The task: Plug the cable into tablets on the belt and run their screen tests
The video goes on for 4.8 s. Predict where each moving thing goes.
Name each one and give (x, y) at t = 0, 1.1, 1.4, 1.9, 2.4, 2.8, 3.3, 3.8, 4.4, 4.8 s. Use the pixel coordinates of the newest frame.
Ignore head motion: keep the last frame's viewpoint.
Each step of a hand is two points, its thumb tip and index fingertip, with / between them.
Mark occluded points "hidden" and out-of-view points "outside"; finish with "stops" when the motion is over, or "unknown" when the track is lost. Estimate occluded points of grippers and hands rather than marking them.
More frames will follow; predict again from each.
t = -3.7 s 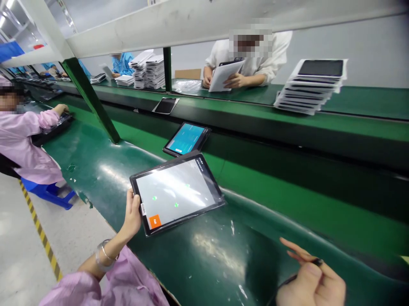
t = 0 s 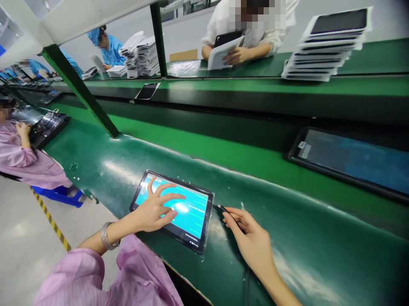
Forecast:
black tablet in plastic film: (173, 208) (172, 209) (173, 209) (173, 209) (173, 208) (173, 207) (172, 207) (172, 207) (170, 210) (182, 221)
black charging cable: (223, 209) (216, 213) (215, 211) (215, 212) (213, 211) (214, 209) (213, 210) (213, 211) (214, 210) (235, 219)
left hand: (177, 211)/(174, 220) (139, 186)/(140, 179) (138, 186)/(140, 180) (137, 186)/(139, 180) (140, 187)/(138, 185) (141, 188)/(136, 180) (200, 220)/(200, 204) (187, 232)/(194, 219) (138, 177)/(145, 183) (147, 190)/(152, 199)
right hand: (224, 215)/(224, 211) (219, 218)/(217, 215) (220, 216)/(217, 212) (219, 216)/(216, 211) (217, 215)/(212, 211) (212, 215)/(212, 205) (214, 215)/(210, 210) (214, 215)/(210, 210) (216, 214)/(211, 210) (233, 219)/(231, 222)

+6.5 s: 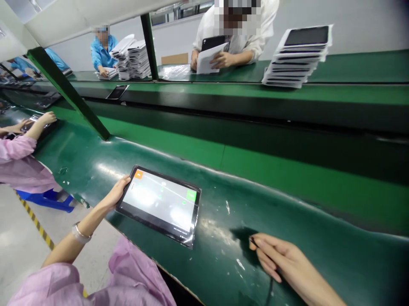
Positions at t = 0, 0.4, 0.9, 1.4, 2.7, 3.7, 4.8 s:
black charging cable: (253, 241) (232, 224) (203, 204) (199, 228) (203, 227) (206, 214) (205, 213)
left hand: (132, 178)/(137, 178) (140, 213)/(132, 176) (141, 217)/(134, 180) (139, 217)/(133, 181) (135, 206)/(131, 184) stops
right hand: (257, 234)/(253, 249) (234, 227)/(226, 226) (203, 211)/(196, 201) (200, 231)/(190, 221) (203, 229)/(196, 222) (204, 217)/(199, 211) (203, 212)/(197, 207)

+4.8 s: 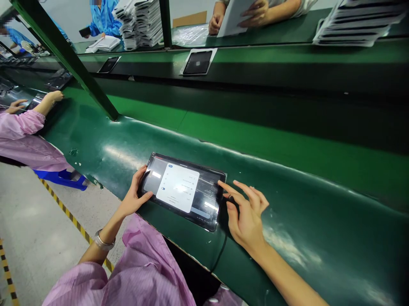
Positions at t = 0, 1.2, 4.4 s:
black tablet in plastic film: (183, 190) (189, 185) (369, 140)
black charging cable: (231, 201) (272, 222) hidden
left hand: (152, 191)/(145, 169) (168, 204)/(151, 169) (224, 172)/(220, 168)
right hand: (228, 199)/(222, 194) (265, 222)/(258, 214) unknown

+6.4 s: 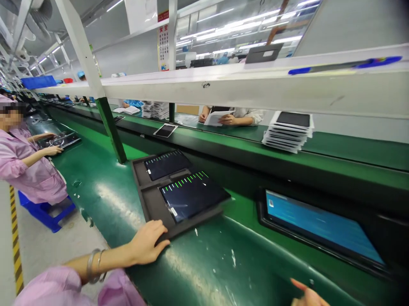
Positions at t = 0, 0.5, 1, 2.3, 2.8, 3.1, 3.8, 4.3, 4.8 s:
black charging cable: hidden hidden (238, 270) (208, 274) (207, 275) (209, 273) (209, 284) stops
dark foam tray with two tablets: (176, 189) (153, 234) (156, 234) (148, 233) (144, 235) (148, 234) (153, 231) stops
left hand: (166, 242)/(166, 235) (107, 262)/(105, 270) (118, 240)/(121, 227) (117, 247)/(118, 237) (117, 247)/(116, 236) (113, 231)/(110, 216) (119, 211)/(119, 196) stops

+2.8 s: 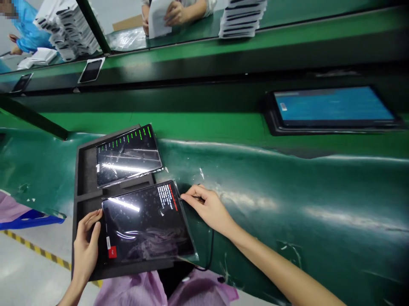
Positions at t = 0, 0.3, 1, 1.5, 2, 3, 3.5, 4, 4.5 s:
dark foam tray with two tablets: (125, 196) (129, 192) (135, 186) (137, 185) stops
left hand: (99, 222)/(97, 212) (88, 213)/(79, 201) (88, 190)/(81, 177) (86, 190)/(81, 178) (87, 190)/(81, 178) (101, 147)/(101, 139) (98, 147)/(96, 139) stops
right hand: (182, 193)/(187, 202) (199, 177)/(189, 172) (185, 196)/(191, 215) (187, 196)/(191, 212) (187, 198)/(191, 215) (192, 192)/(195, 210) (189, 195)/(193, 210) stops

